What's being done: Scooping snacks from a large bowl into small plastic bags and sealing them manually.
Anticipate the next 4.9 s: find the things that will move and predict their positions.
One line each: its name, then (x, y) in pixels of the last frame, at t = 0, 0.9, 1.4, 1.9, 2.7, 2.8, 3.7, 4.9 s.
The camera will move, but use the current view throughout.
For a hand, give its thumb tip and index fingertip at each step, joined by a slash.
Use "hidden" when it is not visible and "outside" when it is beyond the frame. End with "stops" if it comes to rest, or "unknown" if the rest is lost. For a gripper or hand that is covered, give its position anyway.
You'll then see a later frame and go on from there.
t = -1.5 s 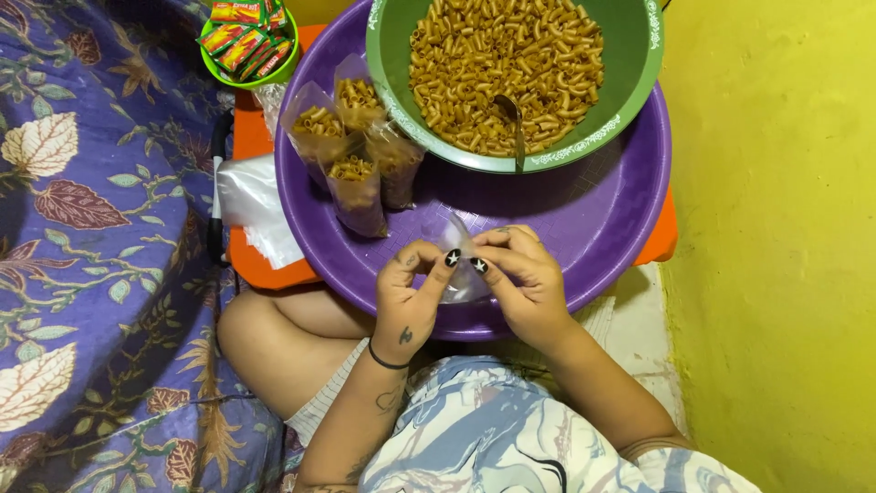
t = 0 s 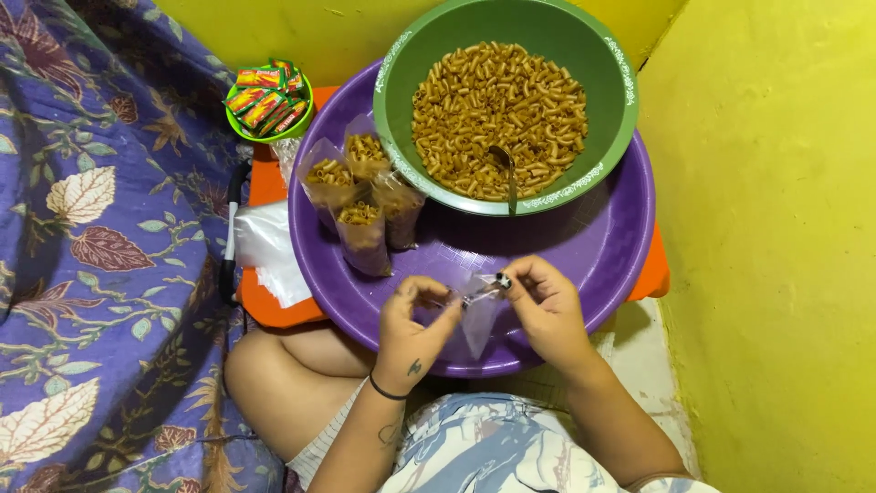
small clear plastic bag: (478, 312) (459, 300) (459, 294) (459, 304) (458, 303) (446, 299) (471, 290) (470, 289)
left hand: (461, 306)/(446, 298) (442, 309)/(425, 303) (480, 327)/(466, 298) (453, 315)/(439, 317) (444, 318)/(435, 309) (432, 309)/(419, 310) (459, 318)/(474, 281) (446, 302)/(463, 279)
right hand: (501, 279)/(497, 287) (477, 322)/(475, 306) (476, 322)/(478, 314) (467, 307)/(475, 314) (475, 321)/(480, 312) (462, 328)/(469, 316) (481, 291)/(476, 279) (495, 290)/(476, 278)

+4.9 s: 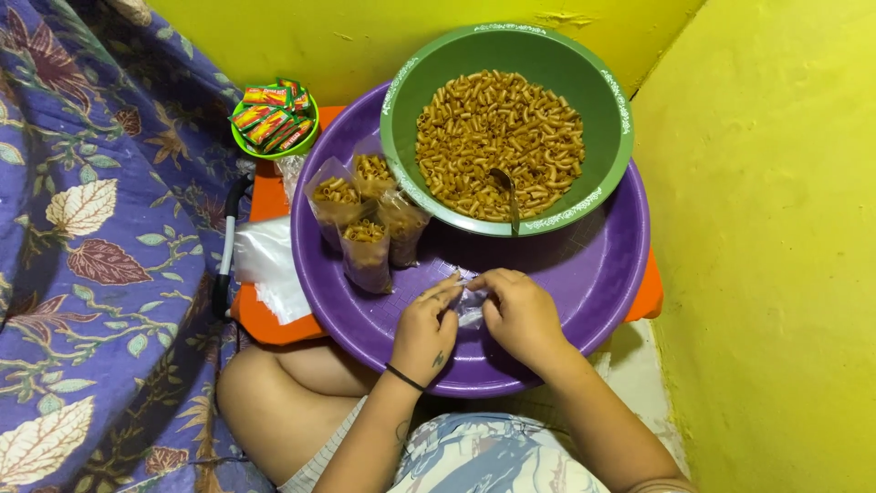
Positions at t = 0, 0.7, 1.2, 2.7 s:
right hand: (493, 305)/(476, 293) (480, 320)/(477, 328) (476, 307)/(464, 295) (488, 308)/(466, 284)

